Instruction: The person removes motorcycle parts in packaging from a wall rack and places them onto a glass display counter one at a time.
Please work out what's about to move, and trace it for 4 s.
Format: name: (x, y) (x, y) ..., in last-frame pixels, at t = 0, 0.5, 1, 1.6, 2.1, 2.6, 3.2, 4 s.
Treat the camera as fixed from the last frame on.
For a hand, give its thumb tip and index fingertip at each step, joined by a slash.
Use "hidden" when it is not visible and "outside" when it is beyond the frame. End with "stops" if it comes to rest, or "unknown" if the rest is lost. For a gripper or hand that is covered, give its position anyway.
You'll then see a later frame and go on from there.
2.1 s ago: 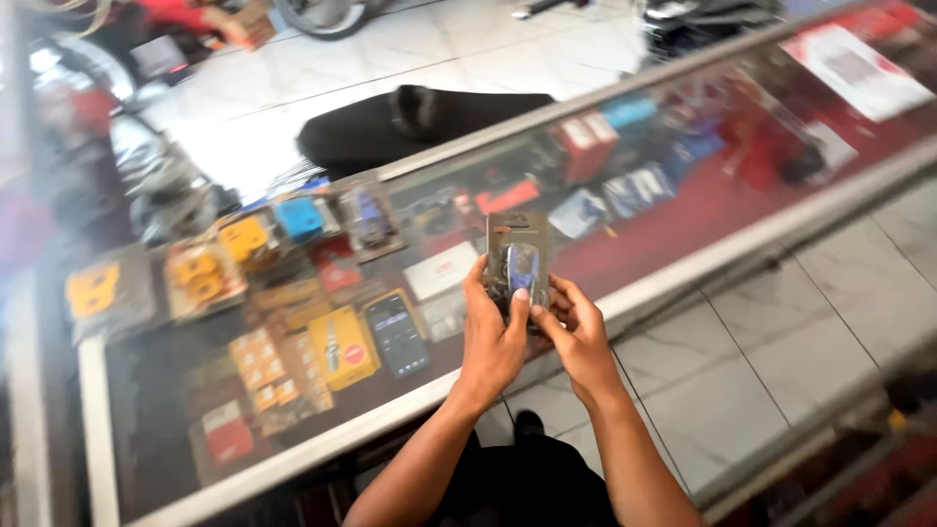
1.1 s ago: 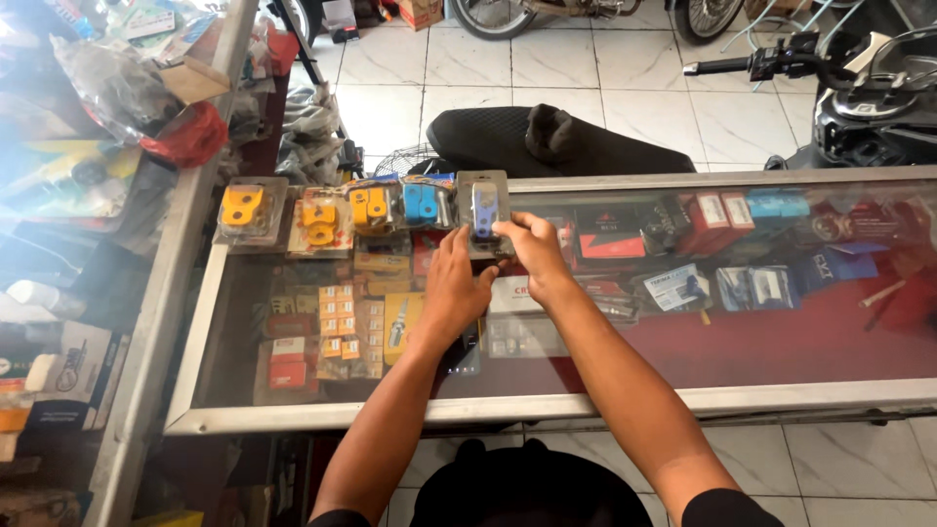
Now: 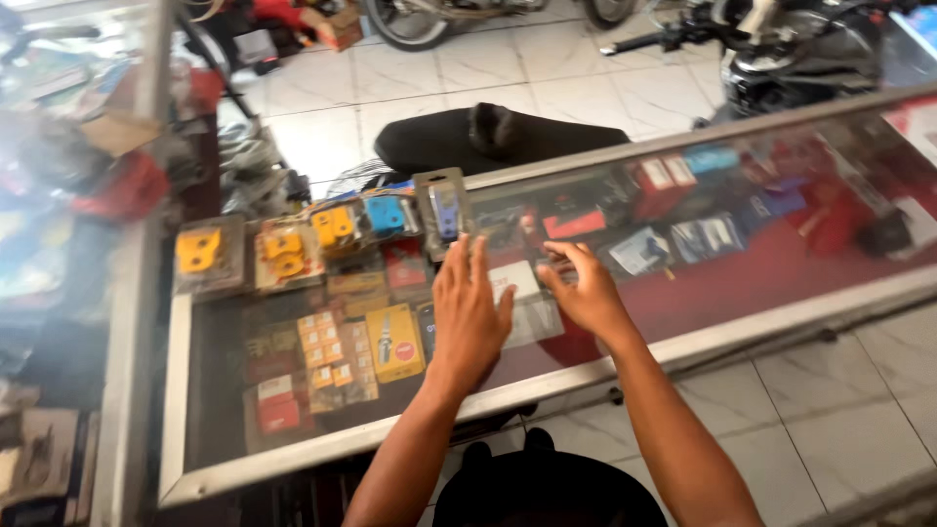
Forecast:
left hand: (511, 287)/(479, 239) (685, 402)/(709, 366) outside outside outside unknown
right hand: (539, 271)/(546, 244) (706, 391)/(717, 365) outside outside outside unknown

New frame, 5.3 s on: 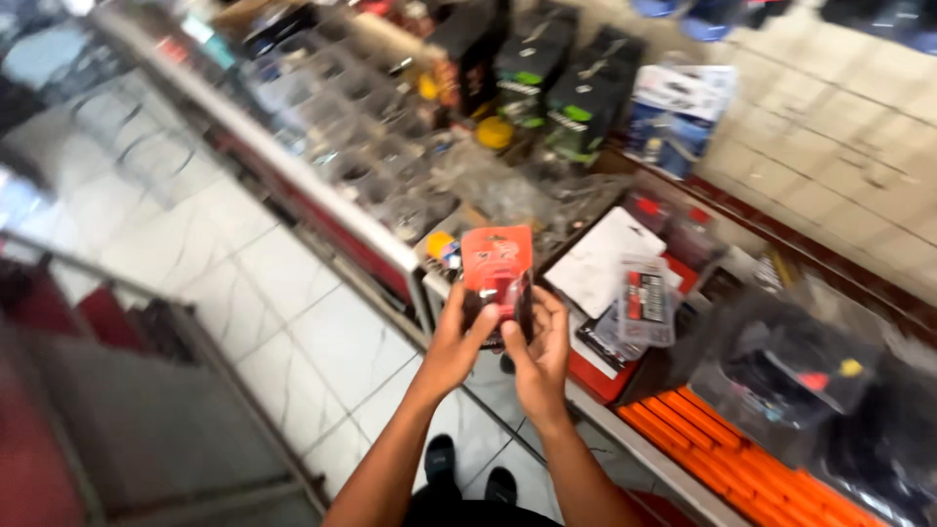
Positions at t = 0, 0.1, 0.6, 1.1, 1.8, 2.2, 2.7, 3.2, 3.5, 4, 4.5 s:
red part in red and black blister pack: (498, 281) (451, 308) (248, 442) outside outside outside outside outside outside stops
left hand: (490, 307)/(489, 296) (432, 338)/(447, 341) (246, 477)/(274, 479) outside outside outside outside outside outside outside outside
right hand: (507, 323)/(530, 288) (466, 341)/(483, 302) (293, 437)/(274, 429) outside outside outside outside outside outside outside outside

